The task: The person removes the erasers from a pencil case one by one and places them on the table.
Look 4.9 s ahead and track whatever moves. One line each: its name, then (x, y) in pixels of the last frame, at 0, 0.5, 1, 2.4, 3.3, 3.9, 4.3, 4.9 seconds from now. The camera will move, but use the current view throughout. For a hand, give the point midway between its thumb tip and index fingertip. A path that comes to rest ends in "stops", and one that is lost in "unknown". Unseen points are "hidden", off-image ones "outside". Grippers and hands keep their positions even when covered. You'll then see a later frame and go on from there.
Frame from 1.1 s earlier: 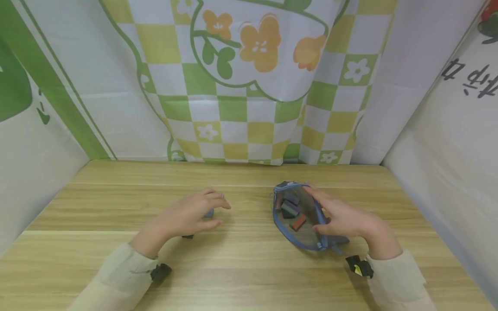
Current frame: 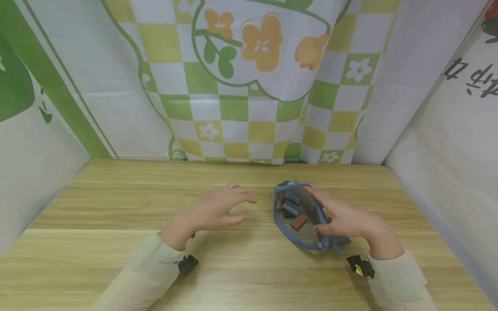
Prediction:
left hand: (246, 207) (257, 209) (267, 211) (287, 219) (291, 222) stops

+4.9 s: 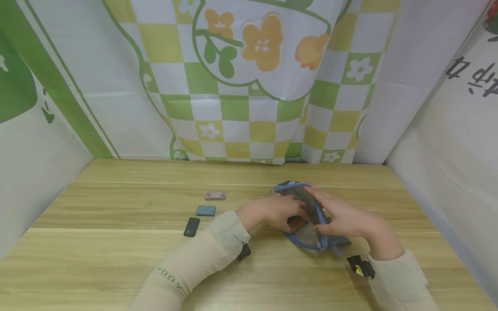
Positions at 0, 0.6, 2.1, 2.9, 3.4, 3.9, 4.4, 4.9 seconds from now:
orange eraser: (297, 224) (297, 224) (299, 222) (297, 225) (292, 223) (287, 218) (282, 216) (275, 214)
left hand: (293, 225) (294, 224) (293, 221) (291, 224) (287, 222) (282, 217) (277, 214) (269, 212)

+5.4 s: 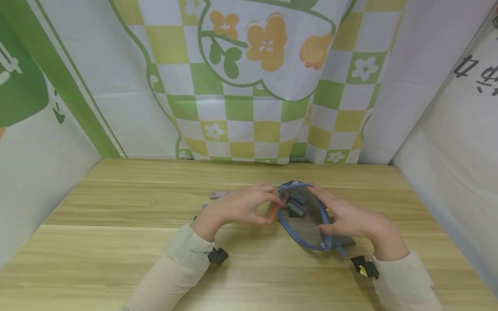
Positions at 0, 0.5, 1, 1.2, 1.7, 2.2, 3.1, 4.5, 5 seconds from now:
orange eraser: (273, 212) (264, 210) (256, 208) (253, 208) (245, 207) (233, 208) (221, 214) (211, 222) (211, 222)
left hand: (268, 212) (260, 210) (252, 208) (250, 208) (241, 208) (227, 212) (216, 218) (208, 221) (207, 223)

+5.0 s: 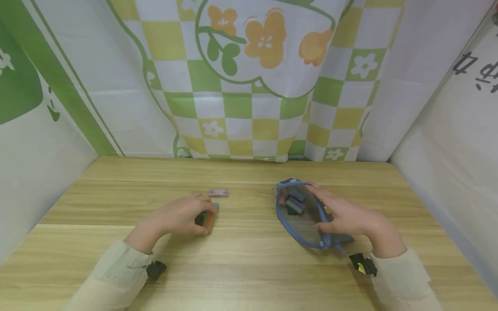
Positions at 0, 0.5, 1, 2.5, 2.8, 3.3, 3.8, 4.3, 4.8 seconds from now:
left hand: (206, 222) (205, 223) (205, 225) (225, 205) (229, 204) (241, 202) (260, 203) (273, 206) (281, 210)

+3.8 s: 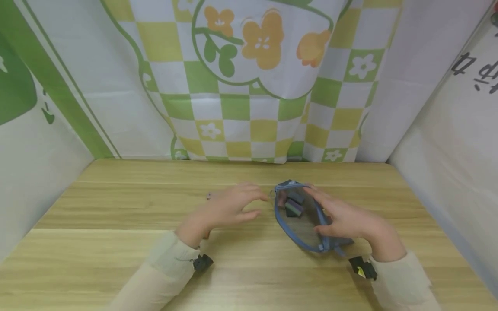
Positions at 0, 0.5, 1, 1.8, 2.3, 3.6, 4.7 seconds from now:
purple and green erasers: (294, 207) (294, 207) (294, 207) (294, 207) (294, 207) (297, 214) (295, 218)
left hand: (258, 205) (271, 209) (279, 212) (290, 214) (293, 214) (288, 212) (286, 215)

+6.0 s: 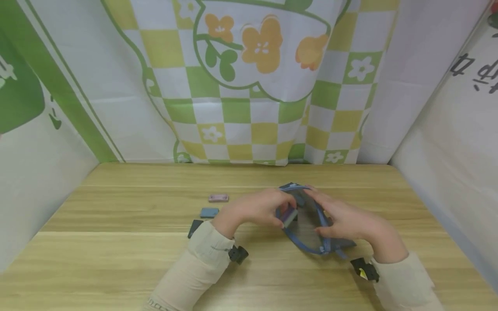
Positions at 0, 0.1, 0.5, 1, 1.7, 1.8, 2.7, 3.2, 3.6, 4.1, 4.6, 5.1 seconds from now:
purple and green erasers: (289, 217) (288, 215) (283, 210) (278, 205) (259, 202) (256, 202) (236, 204) (229, 204) (227, 207) stops
left hand: (283, 215) (282, 215) (276, 209) (271, 205) (254, 203) (252, 203) (231, 205) (224, 205) (222, 207) (221, 210) stops

